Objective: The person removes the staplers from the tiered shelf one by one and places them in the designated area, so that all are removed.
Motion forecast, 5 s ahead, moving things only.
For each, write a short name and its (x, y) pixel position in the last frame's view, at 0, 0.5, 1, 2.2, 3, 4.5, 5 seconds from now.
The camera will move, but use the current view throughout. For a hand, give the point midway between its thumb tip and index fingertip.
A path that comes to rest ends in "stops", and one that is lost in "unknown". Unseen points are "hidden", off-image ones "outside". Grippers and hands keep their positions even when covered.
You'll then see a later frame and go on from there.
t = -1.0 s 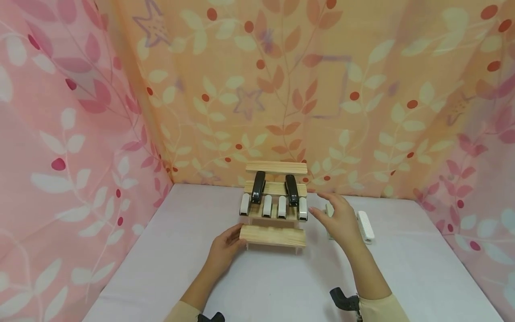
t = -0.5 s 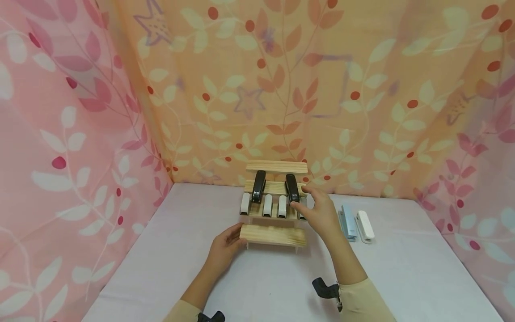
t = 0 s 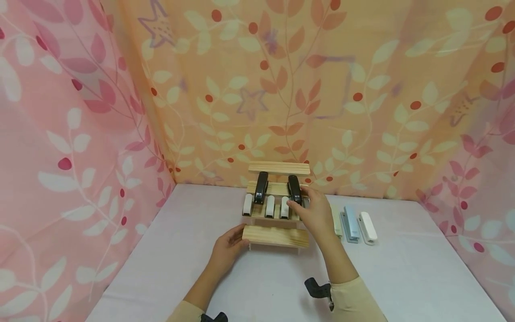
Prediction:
black stapler: (295, 190) (293, 190) (296, 188) (351, 204) (388, 207) (388, 226) (386, 227)
right hand: (293, 195) (295, 198) (302, 193) (363, 213) (399, 216) (398, 234) (394, 236)

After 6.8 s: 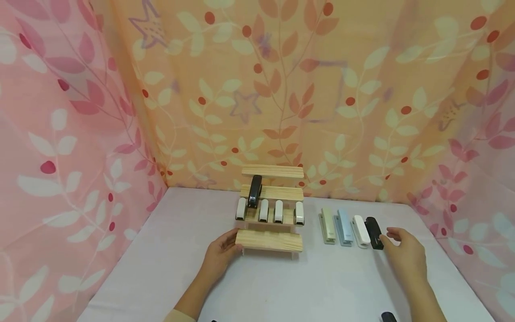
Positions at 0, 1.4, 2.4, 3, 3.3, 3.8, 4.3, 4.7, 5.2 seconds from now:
black stapler: (255, 191) (255, 191) (255, 190) (255, 189) (253, 190) (254, 189) (258, 186) (278, 187) (316, 191)
right hand: (385, 234) (304, 201) (255, 197) (251, 195) (250, 196) (254, 199) (264, 193) (286, 196) (327, 201)

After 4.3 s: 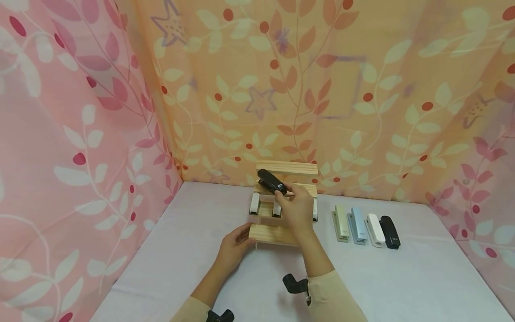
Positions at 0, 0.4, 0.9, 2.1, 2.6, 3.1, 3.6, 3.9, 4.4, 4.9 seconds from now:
black stapler: (272, 182) (292, 183) (331, 188) (399, 204) (411, 213) (415, 224) (413, 230) stops
right hand: (278, 188) (301, 191) (342, 198) (410, 213) (422, 220) (426, 230) (423, 236) (422, 239) (420, 242) (419, 244)

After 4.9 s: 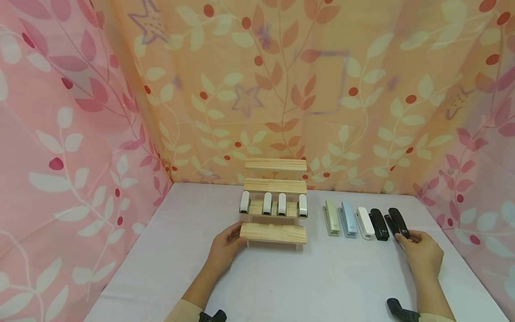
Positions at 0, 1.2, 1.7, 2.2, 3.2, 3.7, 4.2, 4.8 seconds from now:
right hand: (407, 235) (399, 216) (367, 207) (326, 208) (302, 212) (301, 212) (301, 212) (307, 214)

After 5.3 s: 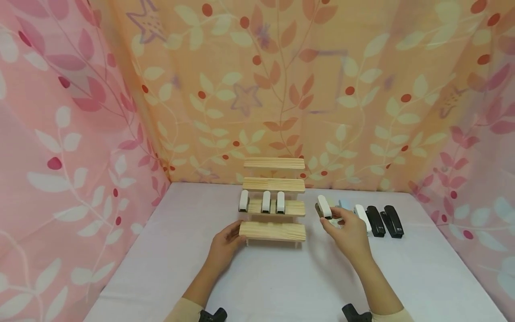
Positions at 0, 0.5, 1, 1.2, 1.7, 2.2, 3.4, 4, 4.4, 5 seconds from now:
small white stapler: (323, 207) (340, 219) (341, 228) (341, 232) (339, 236) (337, 239) (337, 242) stops
right hand: (325, 216) (342, 229) (343, 237) (342, 240) (340, 245) (339, 248) (338, 249) (332, 219) (309, 206) (287, 205)

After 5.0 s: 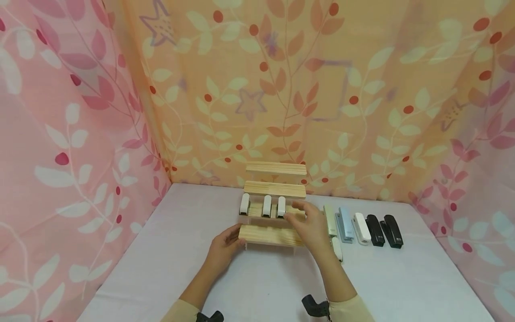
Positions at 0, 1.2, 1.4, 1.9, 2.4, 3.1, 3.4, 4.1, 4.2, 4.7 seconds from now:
small white stapler: (281, 207) (281, 207) (281, 207) (282, 207) (282, 207) (298, 206) (313, 207) (349, 218) (352, 219) (358, 228)
right hand: (288, 211) (279, 212) (279, 213) (281, 214) (283, 213) (300, 212) (317, 214) (356, 227) (358, 229) (363, 238)

